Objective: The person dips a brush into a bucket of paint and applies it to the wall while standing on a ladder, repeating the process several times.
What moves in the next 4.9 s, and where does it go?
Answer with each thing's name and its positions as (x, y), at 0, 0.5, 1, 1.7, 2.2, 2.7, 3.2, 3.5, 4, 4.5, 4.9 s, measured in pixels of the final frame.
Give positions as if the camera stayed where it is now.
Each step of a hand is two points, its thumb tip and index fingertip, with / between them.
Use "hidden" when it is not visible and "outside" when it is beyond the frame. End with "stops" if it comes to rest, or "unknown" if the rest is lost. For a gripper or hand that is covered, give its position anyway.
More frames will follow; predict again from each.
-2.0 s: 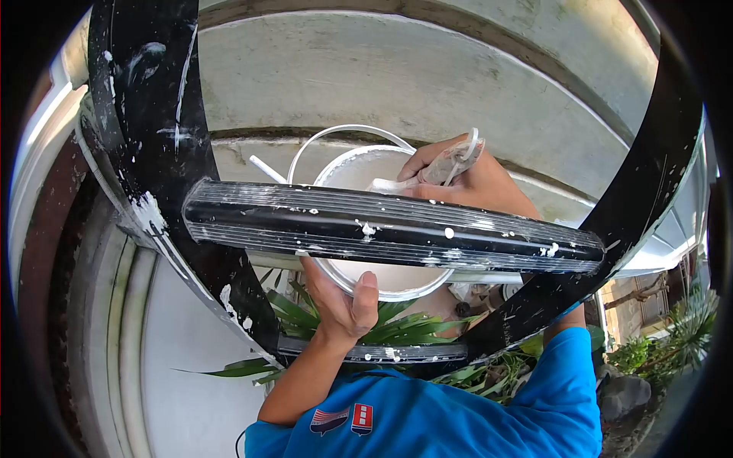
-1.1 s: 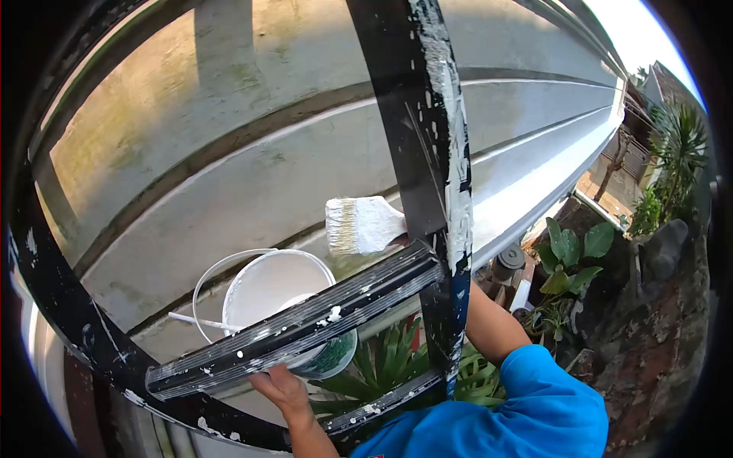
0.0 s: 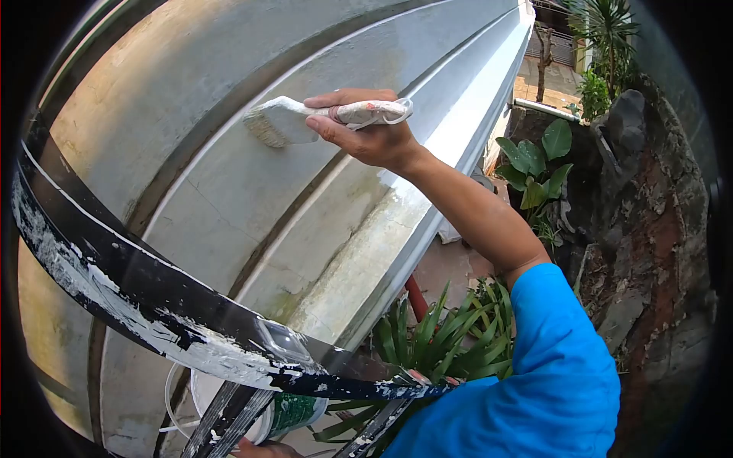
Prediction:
wide white paintbrush: (312, 118) (394, 36) (345, 99) (319, 181) (445, 53) (296, 190) (434, 42) (307, 101) (384, 99) (309, 227) (402, 173)
white and green paint bucket: (254, 401) (255, 405) (249, 421) (243, 434) (242, 418) (229, 436) (232, 442) (236, 439) (239, 439) (248, 429) (252, 404)
left hand: (234, 439)/(212, 425) (232, 438)/(214, 427) (237, 437)/(219, 431) (242, 437)/(227, 435) (234, 439)/(226, 428) (243, 437)/(227, 437) (238, 435)/(231, 428) (237, 436)/(229, 430) (235, 443)/(226, 427) (238, 441)/(225, 435) (235, 437)/(208, 431)
right hand: (311, 125)/(309, 107) (388, 38)/(392, 32) (350, 98)/(350, 89) (326, 193)/(322, 181) (439, 52)/(443, 47) (302, 202)/(294, 192) (424, 38)/(428, 32) (305, 115)/(302, 101) (391, 100)/(389, 94) (324, 250)/(316, 240) (404, 177)/(407, 170)

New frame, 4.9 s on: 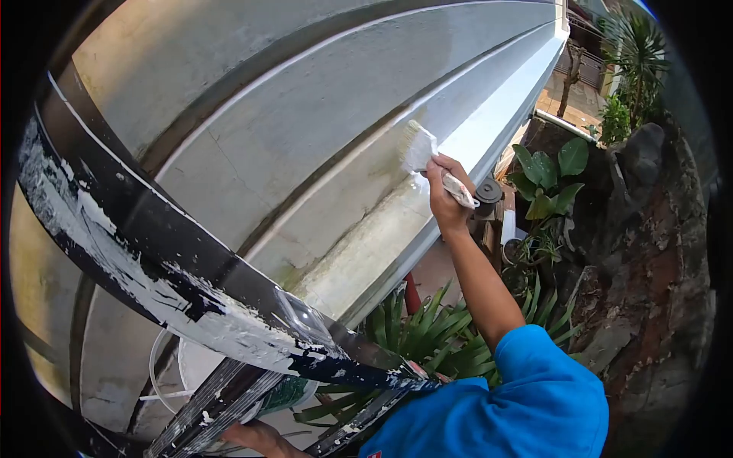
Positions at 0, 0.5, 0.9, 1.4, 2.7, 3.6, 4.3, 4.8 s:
wide white paintbrush: (429, 160) (431, 271) (289, 249) (199, 347) (212, 356) (241, 290) (373, 194) (414, 128)
white and green paint bucket: (240, 380) (236, 370) (220, 390) (216, 388) (245, 355) (230, 363) (246, 362) (244, 376)
left hand: (220, 414)/(191, 404) (238, 424)/(203, 406) (237, 424)/(194, 407) (211, 409)/(185, 396) (296, 403)/(266, 392) (287, 407)/(230, 411) (296, 399)/(238, 409) (295, 396)/(236, 414)
right hand: (431, 165)/(435, 158) (434, 266)/(423, 254) (328, 250)/(317, 233) (203, 355)/(201, 338) (213, 358)/(210, 349) (253, 273)/(258, 266) (389, 189)/(394, 185) (415, 122)/(424, 123)

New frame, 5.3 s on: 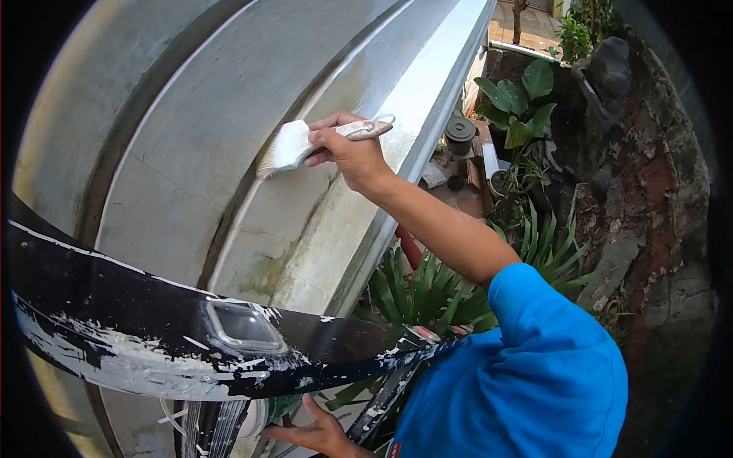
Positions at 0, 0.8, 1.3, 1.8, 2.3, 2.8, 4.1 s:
wide white paintbrush: (309, 140) (301, 147) (386, 34) (289, 202) (371, 78) (368, 86) (378, 90)
white and green paint bucket: (243, 414) (247, 415) (249, 416) (254, 410) (243, 429) (238, 445) (248, 406)
right hand: (314, 132)/(315, 136) (301, 146)/(308, 145) (386, 26)/(392, 30) (295, 209)/(292, 192) (370, 85)/(374, 72) (371, 87)/(371, 74) (376, 97)/(375, 83)

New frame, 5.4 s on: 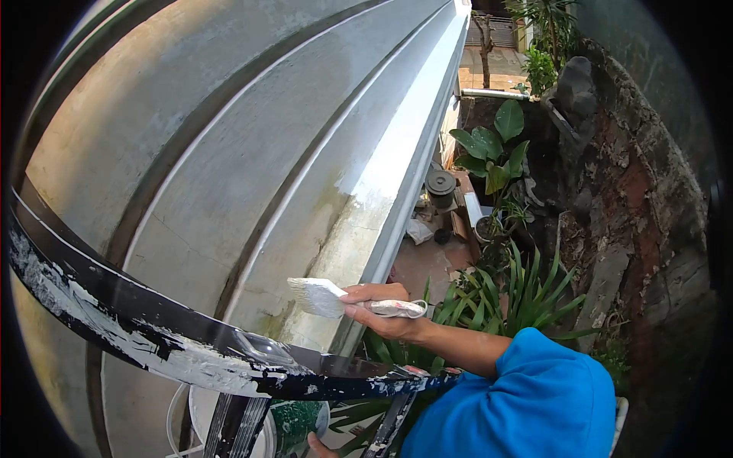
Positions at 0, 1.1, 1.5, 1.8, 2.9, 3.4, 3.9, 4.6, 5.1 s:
wide white paintbrush: (338, 300) (413, 362) (411, 361) (412, 348) (188, 368) (216, 426) (222, 416) (187, 399) (212, 364)
white and green paint bucket: (261, 424) (263, 422) (261, 421) (260, 417) (237, 423) (245, 418) (247, 415) (243, 414) (235, 418)
left hand: (312, 431)/outside (321, 436)/outside (324, 437)/outside (317, 434)/outside (296, 434)/(251, 452) (299, 437)/(278, 436) (305, 438)/(287, 435) (297, 438)/(280, 435) (294, 438)/(250, 455)
right hand: (350, 313)/(343, 299) (418, 388)/(417, 363) (418, 385)/(415, 363) (428, 359)/(417, 343) (178, 359)/(175, 342) (227, 432)/(215, 424) (228, 419)/(217, 409) (179, 393)/(176, 374) (220, 353)/(210, 334)

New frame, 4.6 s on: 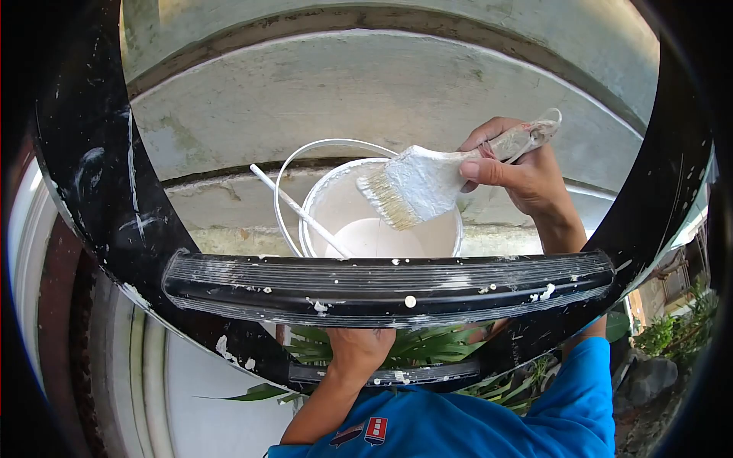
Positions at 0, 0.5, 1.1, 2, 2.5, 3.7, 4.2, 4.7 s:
wide white paintbrush: (441, 177) (482, 194) (615, 200) (645, 190) (675, 198) (670, 170) (662, 165) (633, 178)
white and green paint bucket: (380, 235) (383, 231) (387, 246) (342, 250) (335, 261) hidden hidden (283, 241)
left hand: (390, 306)/(382, 288) (395, 305)/(342, 270) (394, 299)/(331, 269) (356, 296)/(289, 276) (372, 299)/(294, 278) (371, 293)/(316, 263) (374, 296)/(311, 268) (331, 302)/(284, 280)
right hand: (465, 171)/(467, 155) (508, 203)/(515, 184) (624, 218)/(627, 210) (640, 197)/(646, 196) (675, 195)/(676, 196) (675, 169)/(678, 178) (669, 164)/(671, 175) (629, 186)/(636, 189)

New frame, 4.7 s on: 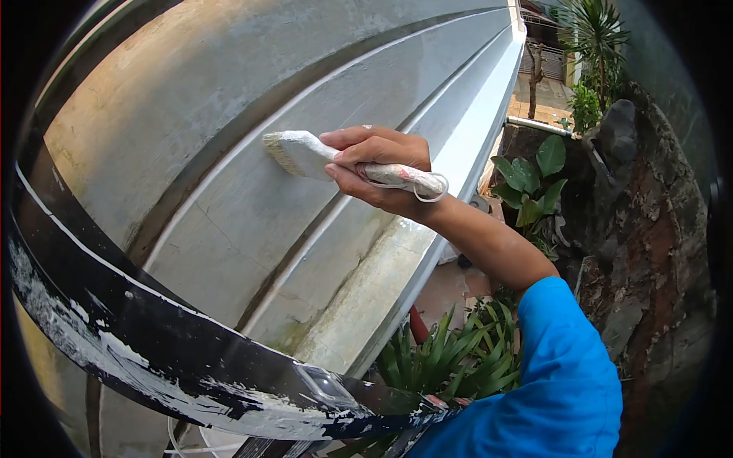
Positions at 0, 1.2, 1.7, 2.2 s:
wide white paintbrush: (326, 160) (423, 34) (419, 35) (414, 36)
right hand: (333, 172)/(343, 162) (422, 26)/(434, 27) unknown

